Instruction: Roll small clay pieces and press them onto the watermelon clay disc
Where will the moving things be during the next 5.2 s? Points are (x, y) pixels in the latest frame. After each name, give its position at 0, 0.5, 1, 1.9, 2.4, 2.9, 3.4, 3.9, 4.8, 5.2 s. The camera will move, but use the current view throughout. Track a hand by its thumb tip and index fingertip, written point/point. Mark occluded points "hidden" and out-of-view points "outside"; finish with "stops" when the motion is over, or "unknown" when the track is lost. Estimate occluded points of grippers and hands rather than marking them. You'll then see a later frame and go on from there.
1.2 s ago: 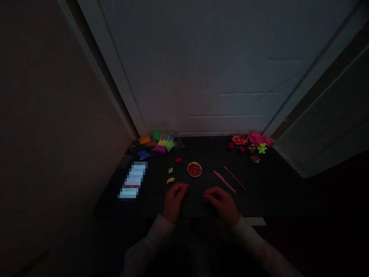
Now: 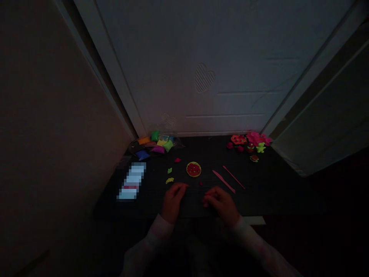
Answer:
right hand: (203, 196)/(206, 198) (203, 196)/(204, 196) (207, 190)/(203, 189) (202, 196)/(204, 195) (203, 195)/(205, 195) (205, 192)/(203, 193) (207, 190)/(205, 198) (208, 188)/(203, 192) (205, 192)/(204, 197) (204, 193)/(202, 195)

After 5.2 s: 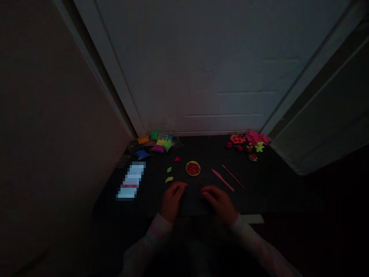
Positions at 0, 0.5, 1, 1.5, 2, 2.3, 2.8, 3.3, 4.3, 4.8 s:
left hand: (184, 185)/(187, 185) (161, 179)/(163, 178) stops
right hand: (203, 192)/(201, 194) (196, 202)/(201, 196) (204, 208)/(200, 192) (202, 211)/(197, 196) (202, 210)/(198, 195) (202, 210)/(198, 195) (202, 210)/(198, 195) (202, 211)/(198, 195) (199, 211)/(196, 195) (198, 211)/(195, 195)

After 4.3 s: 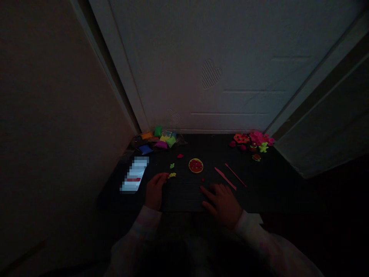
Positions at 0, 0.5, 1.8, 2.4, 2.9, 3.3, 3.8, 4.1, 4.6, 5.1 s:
right hand: (202, 207)/(199, 192) (201, 208)/(198, 192) (200, 208)/(197, 191) (199, 210)/(196, 192) (199, 208)/(195, 192) (199, 207)/(196, 191) (198, 205)/(197, 189) (198, 207)/(196, 190) (203, 201)/(199, 187) (197, 194)/(198, 194)

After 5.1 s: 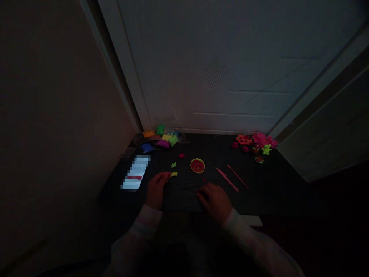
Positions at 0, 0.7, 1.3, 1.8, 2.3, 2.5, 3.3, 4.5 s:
right hand: (198, 194)/(198, 194) (194, 209)/(195, 191) (197, 207)/(197, 191) stops

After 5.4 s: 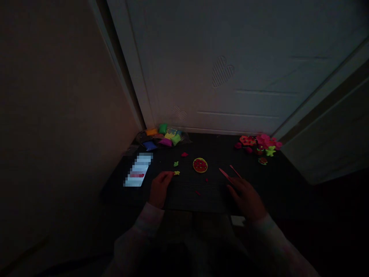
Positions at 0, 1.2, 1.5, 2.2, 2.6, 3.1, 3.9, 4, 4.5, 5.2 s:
pink plastic clay knife: (228, 178) (237, 207) (221, 189) (207, 188) (209, 188) (206, 192) (206, 195) (205, 195) (206, 195) (210, 188)
small red clay piece: (198, 194) (198, 194) (198, 194) (198, 194) (198, 194) hidden hidden hidden hidden (198, 182)
left hand: (172, 173)/(175, 173) (195, 193)/(196, 191) (195, 193)/(197, 191) (194, 187)/(198, 186) (195, 183)/(197, 183) (195, 186)/(197, 186) (191, 189)/(197, 189) (188, 191)/(196, 189) (194, 199)/(198, 192) (191, 189)/(191, 180)
right hand: (228, 186)/(226, 179) (249, 219)/(246, 221) (229, 196)/(224, 195) (216, 196)/(208, 190) (220, 197)/(210, 190) (212, 199)/(206, 194) (211, 202)/(206, 196) (211, 203)/(205, 197) (211, 204)/(204, 197) (217, 191)/(209, 188)

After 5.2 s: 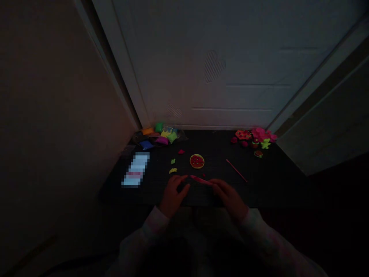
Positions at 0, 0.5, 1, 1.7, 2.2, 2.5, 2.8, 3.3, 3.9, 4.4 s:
pink plastic clay knife: (206, 182) (207, 188) (207, 186) (203, 186) (200, 186) (199, 187) (197, 188) (196, 189) (195, 189) (205, 179)
left hand: (188, 185)/(189, 176) (192, 187)/(195, 182) (191, 188)/(193, 188) (185, 185)/(187, 178) (193, 185)/(194, 187) (183, 187)/(188, 185) (183, 192)/(190, 188) (185, 195)/(193, 189) (187, 198)/(193, 191) (178, 185)/(181, 180)
right hand: (213, 185)/(207, 183) (213, 190)/(206, 188) (216, 195)/(206, 188) (209, 189)/(201, 187) (200, 185)/(202, 191) (198, 184)/(202, 190) (198, 184)/(202, 190) (196, 186)/(202, 190) (196, 187)/(202, 191) (205, 178)/(206, 189)

